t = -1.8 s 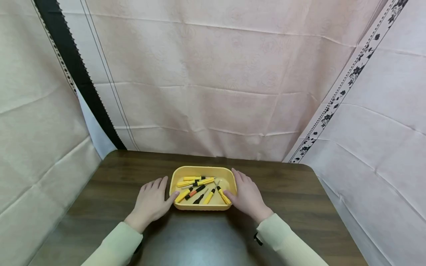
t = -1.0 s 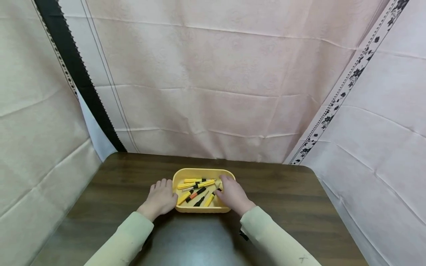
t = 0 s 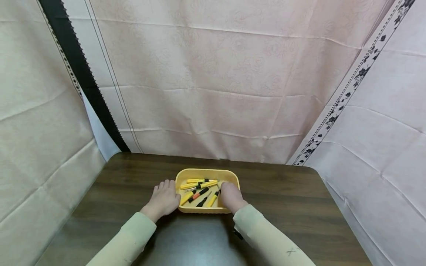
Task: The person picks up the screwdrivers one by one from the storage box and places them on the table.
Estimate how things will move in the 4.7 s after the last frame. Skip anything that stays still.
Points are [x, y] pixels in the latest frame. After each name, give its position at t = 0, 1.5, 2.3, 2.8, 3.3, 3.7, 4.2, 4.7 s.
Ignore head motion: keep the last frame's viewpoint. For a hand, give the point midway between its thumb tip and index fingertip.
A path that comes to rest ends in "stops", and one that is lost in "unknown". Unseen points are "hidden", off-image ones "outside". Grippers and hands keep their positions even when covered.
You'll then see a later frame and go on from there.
yellow-handled screwdriver: hidden [224, 183] [247, 182] [262, 197] [263, 198] stops
right hand: [221, 194] [225, 187] [243, 178] [260, 194] [261, 196] [265, 195] [262, 189] [239, 176]

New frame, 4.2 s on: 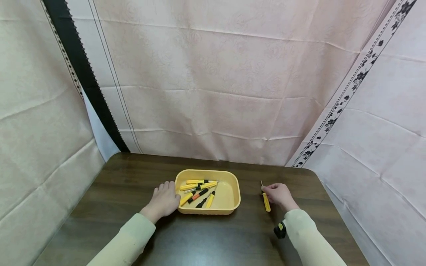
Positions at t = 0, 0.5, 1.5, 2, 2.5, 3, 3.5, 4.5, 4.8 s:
yellow-handled screwdriver: [212, 197] [212, 197] [212, 197] [210, 200] [211, 200] [212, 200] [214, 198] [218, 189] [223, 186]
right hand: [262, 190] [239, 177] [212, 197] [210, 198] [210, 197] [210, 198] [213, 194] [216, 185] [220, 181]

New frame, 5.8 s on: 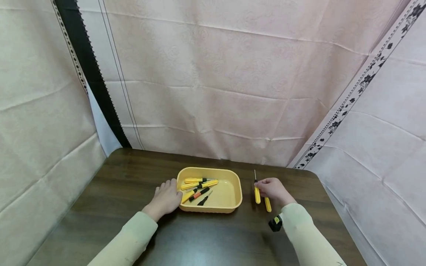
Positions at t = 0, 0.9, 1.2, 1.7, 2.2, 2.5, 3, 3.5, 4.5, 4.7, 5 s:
yellow-handled screwdriver: [256, 189] [255, 197] stops
black-handled screwdriver: [204, 200] [204, 200] [204, 200] [204, 200] [204, 200] [204, 200] [204, 200] [204, 200] [203, 202] [204, 202] [215, 201]
right hand: [254, 185] [253, 196] [255, 196] [259, 195] [255, 180] [246, 172] [228, 175] [213, 193] [206, 199] [207, 199] [215, 197]

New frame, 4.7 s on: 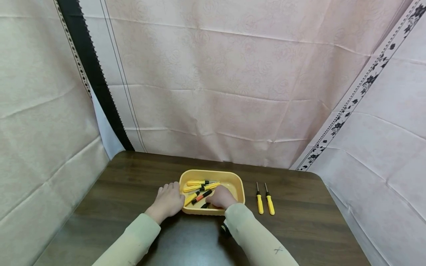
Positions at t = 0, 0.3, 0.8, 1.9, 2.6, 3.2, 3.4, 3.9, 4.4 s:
black-handled screwdriver: [206, 205] [218, 204] [222, 203] [251, 188] [276, 197] [277, 205] stops
right hand: [210, 201] [217, 199] [221, 202] [248, 184] [274, 195] [275, 203] [275, 203] [276, 205] [275, 200]

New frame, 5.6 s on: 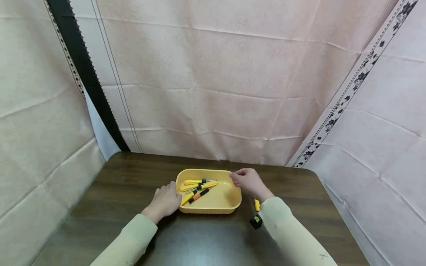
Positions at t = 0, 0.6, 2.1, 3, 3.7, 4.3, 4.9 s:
yellow-handled screwdriver: [206, 185] [206, 185] [204, 191] [204, 191] [207, 187] [225, 172] [259, 177]
right hand: [229, 176] [210, 180] [207, 196] [206, 195] [209, 192] [226, 177] [258, 178]

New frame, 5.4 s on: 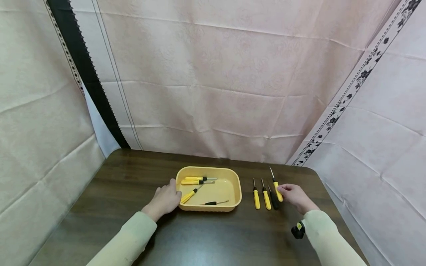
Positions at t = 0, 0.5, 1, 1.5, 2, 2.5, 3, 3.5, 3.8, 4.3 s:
yellow-handled screwdriver: [277, 188] [282, 194] [280, 195] stops
right hand: [276, 189] [282, 198] [280, 198] [280, 200] [281, 200] [279, 187] [247, 177] [214, 189] [209, 197] [208, 203]

